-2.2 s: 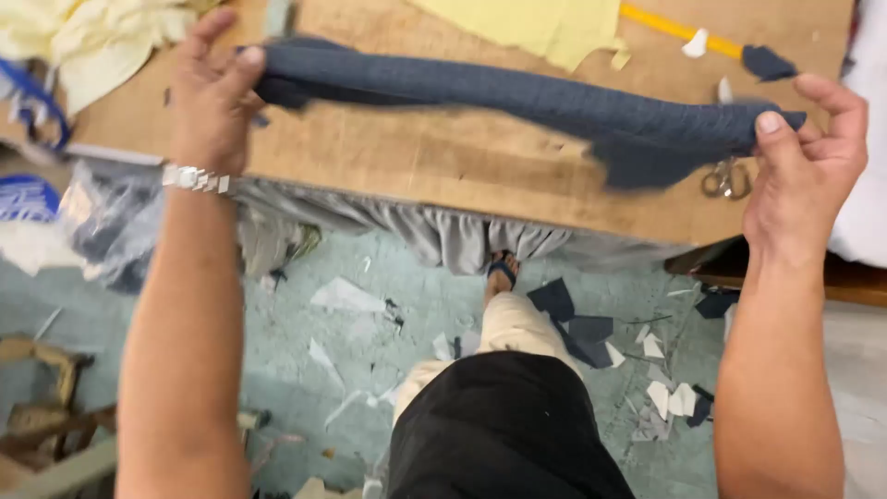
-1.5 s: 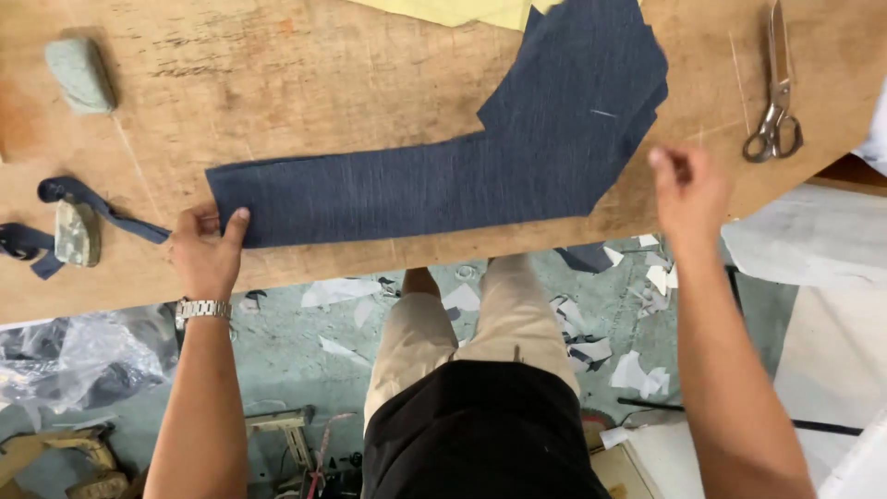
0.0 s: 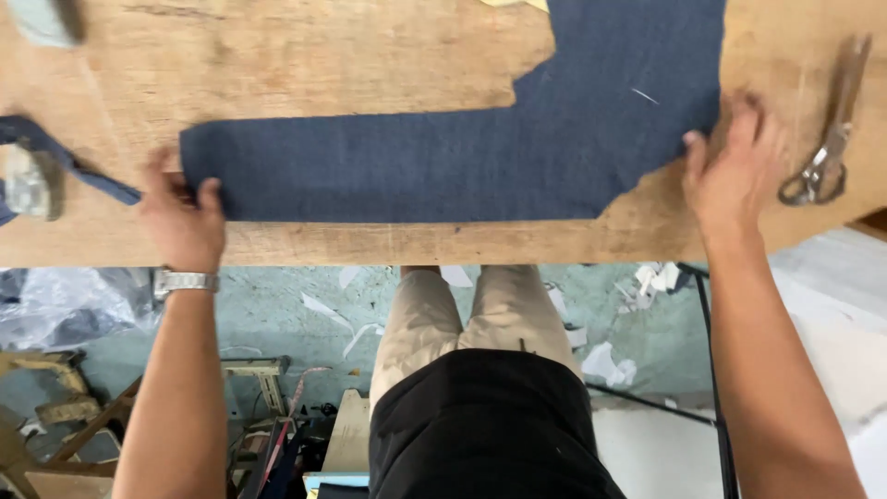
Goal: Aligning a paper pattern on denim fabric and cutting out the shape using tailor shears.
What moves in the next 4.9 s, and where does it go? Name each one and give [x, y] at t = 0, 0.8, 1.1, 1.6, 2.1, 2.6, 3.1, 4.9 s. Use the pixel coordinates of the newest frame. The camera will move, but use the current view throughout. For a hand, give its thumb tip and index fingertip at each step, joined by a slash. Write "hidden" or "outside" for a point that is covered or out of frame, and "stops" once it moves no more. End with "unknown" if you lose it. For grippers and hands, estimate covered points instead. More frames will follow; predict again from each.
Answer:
dark blue denim piece: [506, 159] [520, 154] [523, 149] [510, 149] [507, 143] [505, 142] [495, 154] [498, 150]
left hand: [208, 184]/[172, 148] [240, 181]/[201, 167] [245, 175]/[198, 159] [224, 163]/[160, 149] [269, 177]/[221, 143] [236, 159]/[233, 172] [222, 157]/[213, 131] [463, 40]/outside
right hand: [692, 135]/[737, 99] [591, 199]/[622, 151] [596, 191]/[625, 147] [589, 133]/[643, 69] [546, 148]/[584, 86] [563, 157]/[597, 102] [535, 197]/[569, 155] [712, 47]/[737, 54]

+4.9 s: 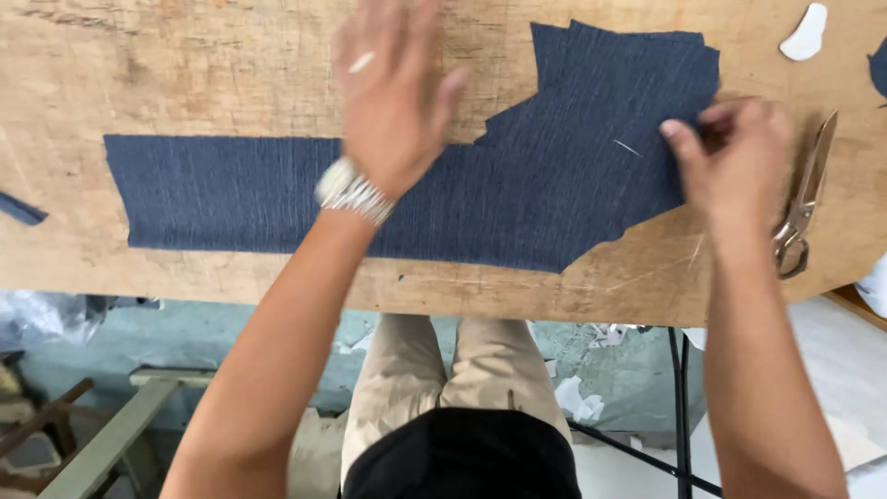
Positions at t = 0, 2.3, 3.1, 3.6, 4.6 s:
dark blue denim piece: [464, 198] [455, 198] [487, 190] [483, 188] [480, 196]
left hand: [424, 91]/[392, 22] [223, 226]/[166, 186] [337, 301]/[301, 252] [215, 247]/[170, 201] [210, 205]/[165, 146]
right hand: [686, 117]/[710, 127] [591, 69]/[618, 25] [484, 311]/[520, 255] [483, 277]/[517, 231] [499, 176]/[572, 128]

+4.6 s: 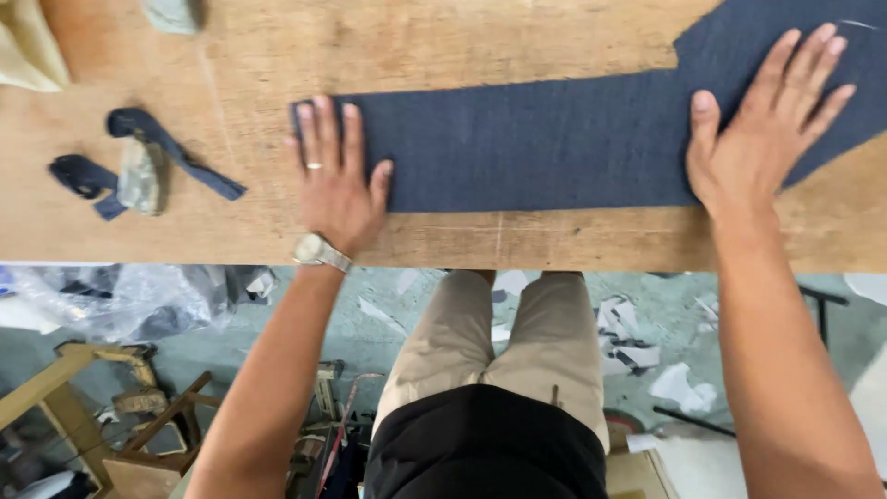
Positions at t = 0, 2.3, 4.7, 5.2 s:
dark blue denim piece: [644, 136] [624, 191] stops
yellow paper pattern: hidden outside [600, 43] [612, 40]
left hand: [386, 157]/[344, 101] outside [440, 187]/[410, 138] [428, 191]/[393, 143]
right hand: [703, 95]/[798, 29] outside unknown

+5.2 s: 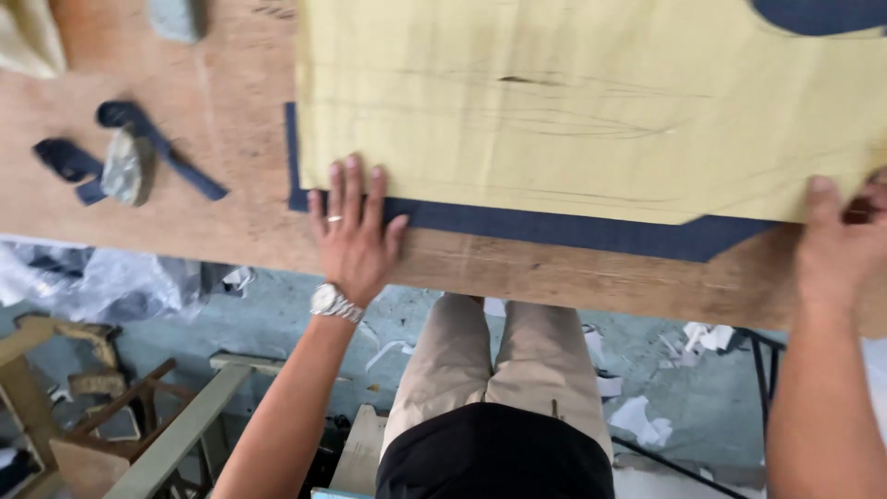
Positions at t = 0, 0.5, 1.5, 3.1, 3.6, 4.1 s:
yellow paper pattern: [589, 97] [588, 101] [602, 105] [571, 125] [544, 106] [594, 111]
left hand: [407, 216]/[378, 167] [592, 192]/[594, 164] [587, 195]/[599, 151] [384, 201]/[353, 159] [393, 204]/[358, 164] [401, 213]/[377, 169]
right hand: [822, 179]/[844, 192] [833, 170]/[882, 176] [843, 189]/[856, 171] [690, 204]/[703, 191] unknown

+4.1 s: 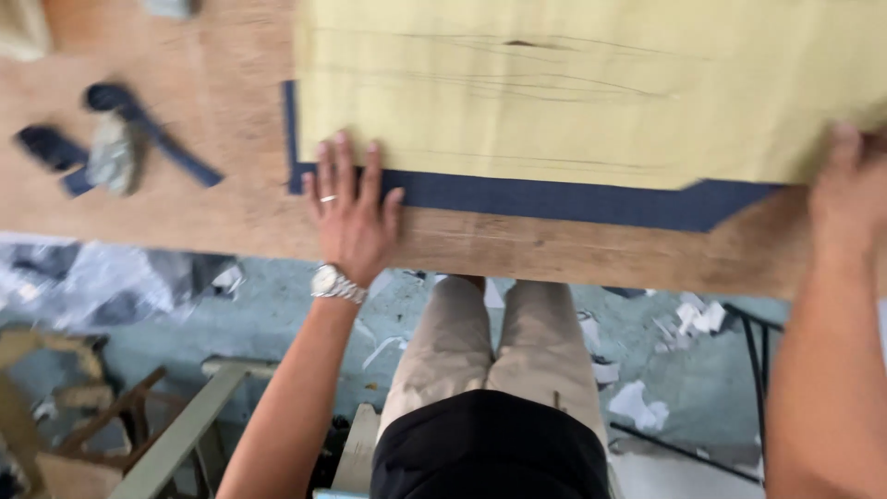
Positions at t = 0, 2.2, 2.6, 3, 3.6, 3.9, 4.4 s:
dark blue denim piece: [582, 202] [607, 162] [593, 166] [594, 167] [614, 169] [602, 180] [593, 161]
left hand: [399, 189]/[373, 143] [296, 154]/[283, 154] [302, 162]/[256, 134] [299, 157]/[253, 132] [384, 162]/[346, 109] [384, 164]/[347, 110] [381, 223]/[342, 175]
right hand: [849, 120]/[870, 124] [851, 127]/[865, 130] [862, 131]/outside [857, 132]/outside [660, 187]/[735, 133] [675, 197]/[745, 142] [626, 270]/[663, 223]

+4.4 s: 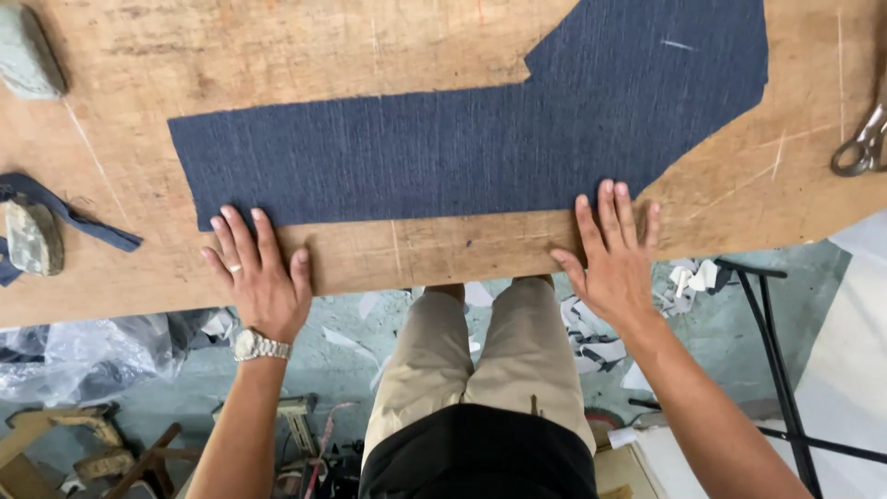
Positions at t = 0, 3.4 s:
left hand: [304, 247]/[256, 208] [252, 205]/[206, 162]
right hand: [553, 247]/[577, 194] [785, 156]/[789, 145]

